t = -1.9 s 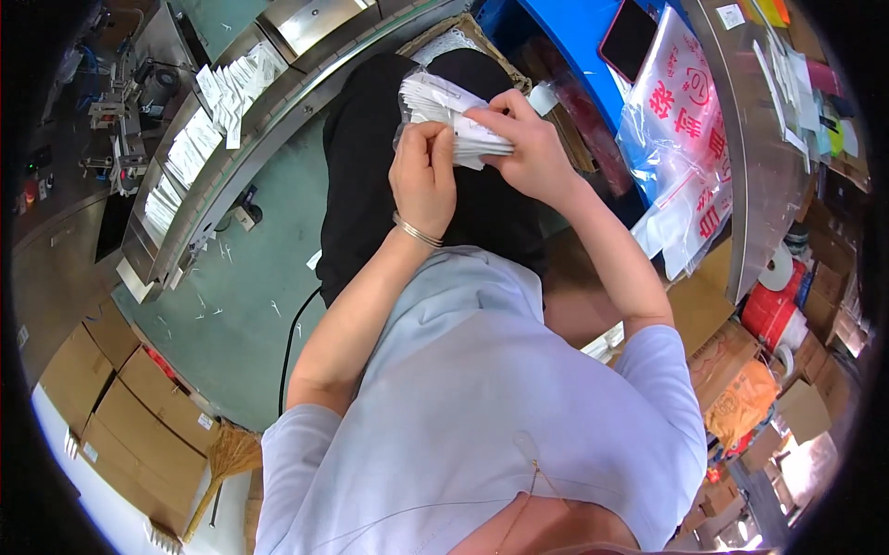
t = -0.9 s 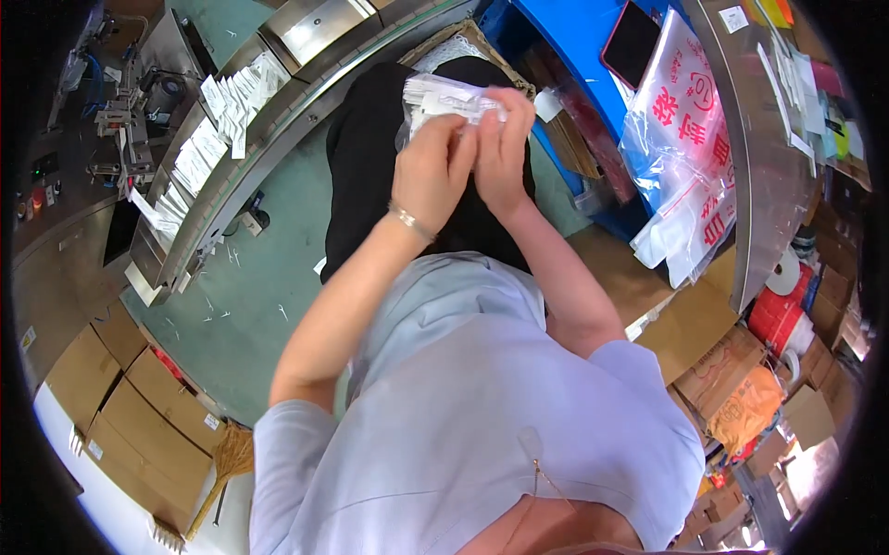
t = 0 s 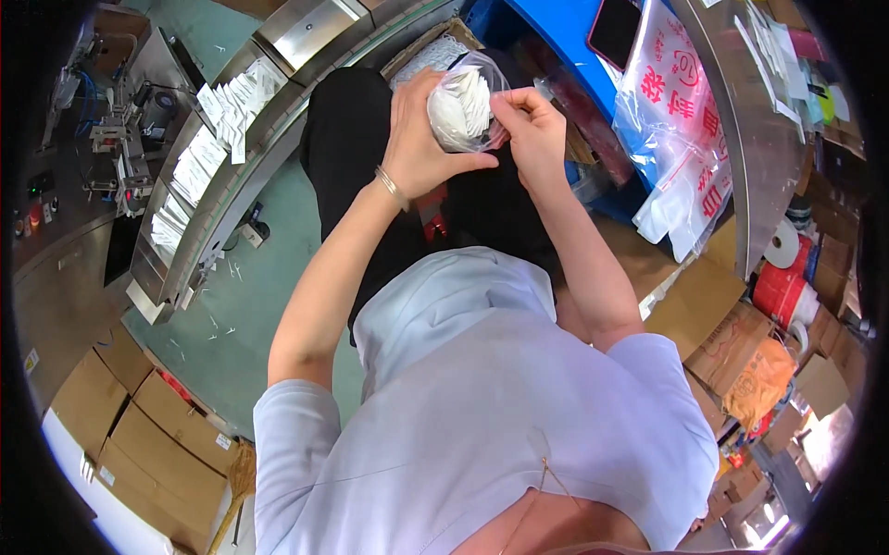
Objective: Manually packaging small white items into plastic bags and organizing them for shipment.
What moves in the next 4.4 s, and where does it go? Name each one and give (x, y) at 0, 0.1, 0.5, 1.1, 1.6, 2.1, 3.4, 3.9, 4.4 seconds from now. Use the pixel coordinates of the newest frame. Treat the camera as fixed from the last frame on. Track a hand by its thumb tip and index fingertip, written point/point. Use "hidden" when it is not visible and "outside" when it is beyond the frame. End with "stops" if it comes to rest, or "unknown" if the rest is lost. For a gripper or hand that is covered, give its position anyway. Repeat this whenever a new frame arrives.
clear zip bag of white sachets: (465, 107) (456, 115) (446, 126) (439, 124) (441, 143) (445, 131) (451, 119) (447, 120) (456, 131)
left hand: (487, 143)/(448, 79) (483, 139)/(433, 85) (457, 130)/(418, 98) (428, 120)/(425, 115) (422, 94)/(418, 94) (441, 70)/(440, 75) (467, 175)/(482, 173) (464, 170)/(474, 177) (475, 169)/(490, 178)
right hand: (490, 106)/(492, 95) (490, 102)/(489, 103) (484, 112)/(482, 115) (416, 147)/(419, 149) (455, 214)/(466, 195) (453, 179)/(462, 181) (470, 163)/(475, 166) (463, 103)/(471, 100) (467, 101)/(472, 102)

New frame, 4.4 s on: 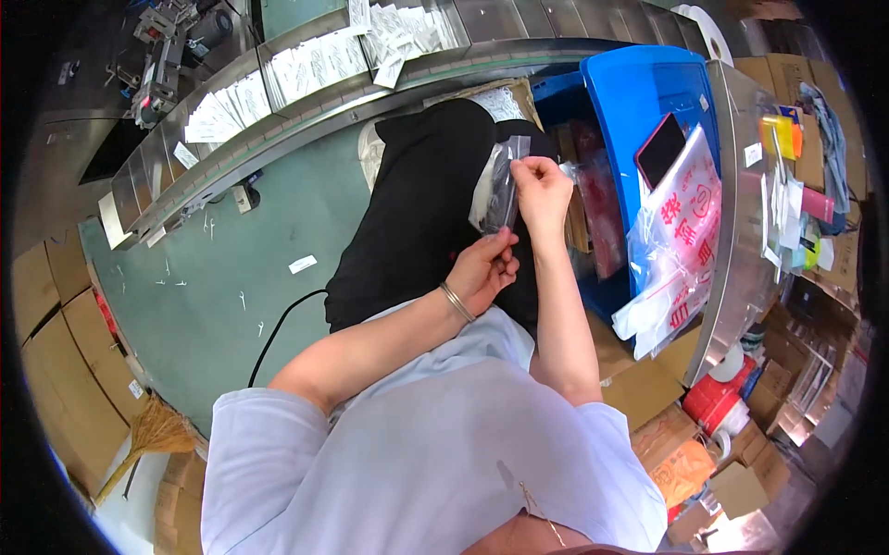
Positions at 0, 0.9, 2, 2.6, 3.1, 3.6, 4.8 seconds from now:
clear zip bag of white sachets: (499, 187) (585, 223) hidden hidden hidden hidden hidden
clear zip bag: hidden hidden hidden (458, 160) (467, 141) (515, 162) (526, 177)
left hand: (503, 228)/(513, 241) (603, 306)/(619, 336) (381, 118)/(374, 89) (345, 149)/(332, 121) (451, 152)/(450, 151) (514, 192)/(500, 197) (521, 191)/(510, 196)
right hand: (518, 164)/(520, 166) (554, 249)/(599, 228) (573, 251)/(582, 245) (448, 158)/(464, 157) (464, 167)/(473, 173) (516, 179)/(513, 182) (529, 192)/(526, 203)

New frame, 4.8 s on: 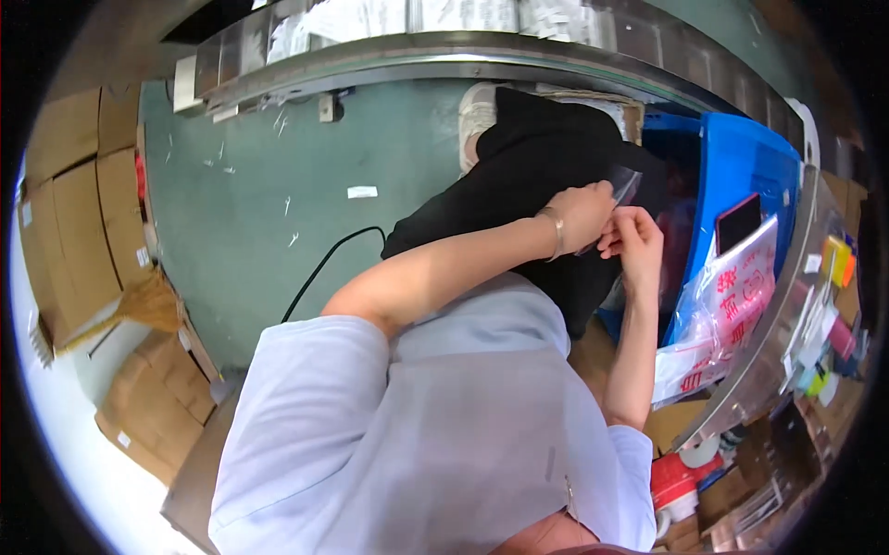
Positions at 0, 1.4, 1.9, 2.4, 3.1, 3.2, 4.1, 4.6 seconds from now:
clear zip bag: (620, 191) (615, 186) (619, 165) (607, 206) (598, 195) (602, 196) (586, 208) (585, 209)
left hand: (611, 203)/(598, 202) (611, 215)/(596, 212) (612, 199)/(597, 199) (517, 106)/(506, 113) (520, 99)/(525, 86) (539, 119)/(545, 106) (534, 144)/(543, 136) (533, 130)/(539, 123)
right hand: (618, 206)/(611, 215) (611, 230)/(624, 186) (613, 222)/(613, 182) (605, 228)/(619, 197) (600, 207)/(621, 191) (603, 208)/(625, 194) (594, 213)/(602, 200) (596, 215)/(603, 203)

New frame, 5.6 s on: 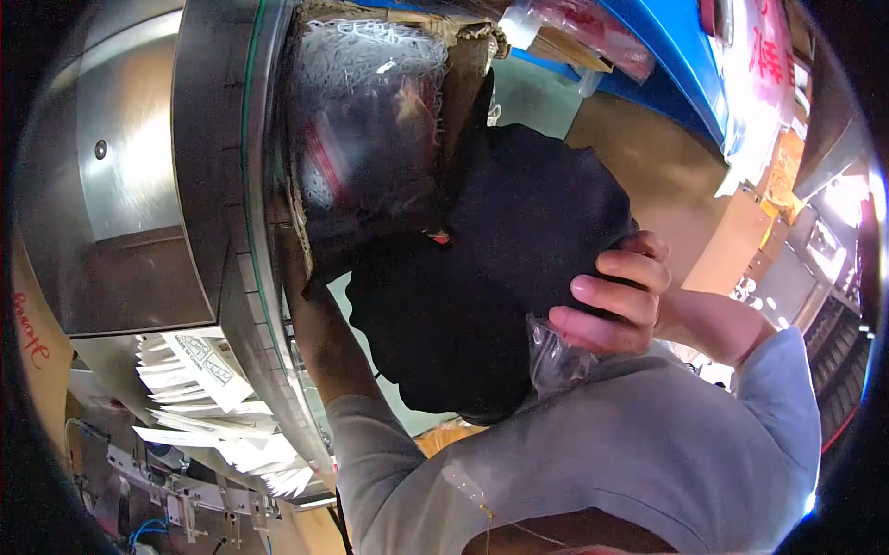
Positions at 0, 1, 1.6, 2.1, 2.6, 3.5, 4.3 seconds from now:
clear zip bag: (558, 355) (564, 329) (568, 353) (571, 332) (532, 369) stops
single white sachet: hidden hidden hidden (300, 180) (309, 427) hidden hidden
bundle of white sachets: (206, 386) (206, 386) (206, 386) (206, 386) (206, 386) (178, 298) (169, 323)
left hand: (293, 137)/(289, 133) (298, 176)/(294, 176) (261, 151)/(258, 154) (309, 192)/(298, 192) (329, 436)/(313, 421) (159, 403)/(170, 405) (197, 367)/(203, 360)
right hand: (576, 313)/(563, 312) (578, 298)/(572, 294) (580, 318)/(583, 321) (588, 296)/(592, 299) (303, 401)/(254, 365) (200, 326)/(139, 186) (168, 411)/(158, 292)

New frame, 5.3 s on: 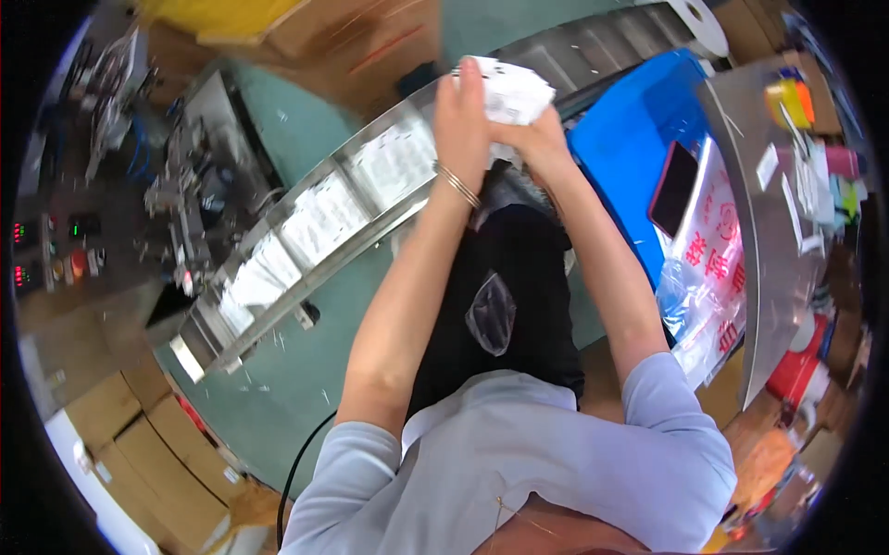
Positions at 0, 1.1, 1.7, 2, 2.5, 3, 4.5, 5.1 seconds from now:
clear zip bag: (490, 314) (490, 314) (490, 314) (490, 314) (490, 314) (504, 315) (515, 305) (515, 292)
bundle of white sachets: (508, 94) (642, 139) (642, 174) (631, 205) (587, 289) (509, 293) (530, 334) (525, 317)
left hand: (467, 63)/(494, 74) (635, 97)/(633, 99) (610, 113)/(628, 120) (627, 267)/(605, 170) (524, 325)/(476, 274) (484, 304)/(484, 304) (517, 322)/(514, 292) (521, 333)/(512, 292)
right hand: (479, 128)/(486, 85) (612, 148)/(649, 119) (626, 179)/(632, 140) (618, 212)/(618, 171) (563, 310)/(573, 255) (523, 323)/(520, 286) (516, 338)/(525, 311) (540, 318)/(541, 300)

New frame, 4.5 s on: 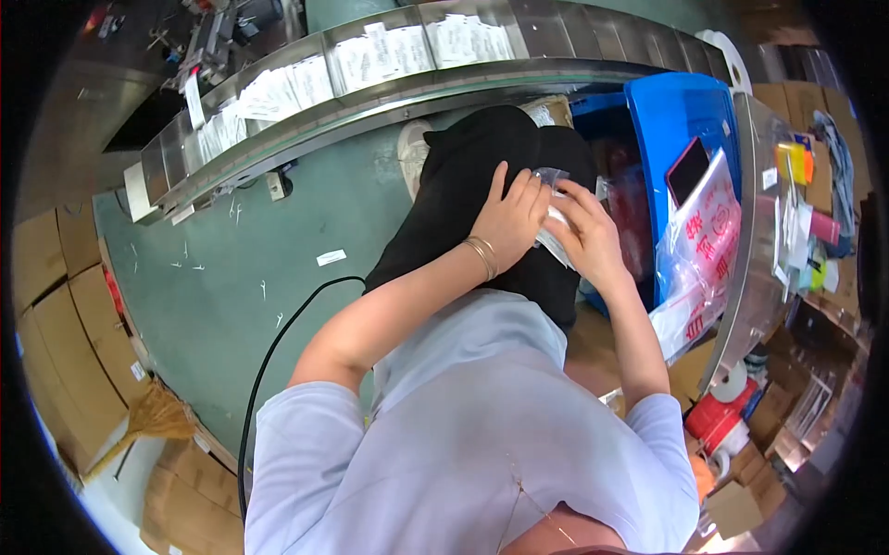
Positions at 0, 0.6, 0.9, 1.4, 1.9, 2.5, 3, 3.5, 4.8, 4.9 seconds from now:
clear zip bag: (547, 201) (543, 195) (540, 199) (519, 204) (533, 234) stops
bundle of white sachets: (554, 233) (554, 217) (555, 220) (519, 203) (532, 234) stops
bundle of white sachets: (468, 42) (468, 42) (468, 42) (468, 42) (468, 42) (464, 53) (453, 52) (453, 42) (676, 94) (694, 114)
left hand: (539, 223)/(548, 189) (536, 238)/(548, 188) (537, 240)/(547, 187) (562, 264)/(575, 212) (519, 173)/(490, 137) (515, 163)/(488, 134) (494, 146)/(476, 130) (407, 45)/(405, 42) (662, 58)/(663, 71) (689, 81)/(684, 90)
right hand: (547, 227)/(564, 201) (576, 213)/(579, 199) (576, 220)/(574, 210) (554, 223)/(586, 186) (494, 61)/(514, 48) (432, 55)/(492, 45) (424, 44)/(431, 52) (433, 47)/(438, 37) (645, 94)/(676, 83) (661, 107)/(704, 105)

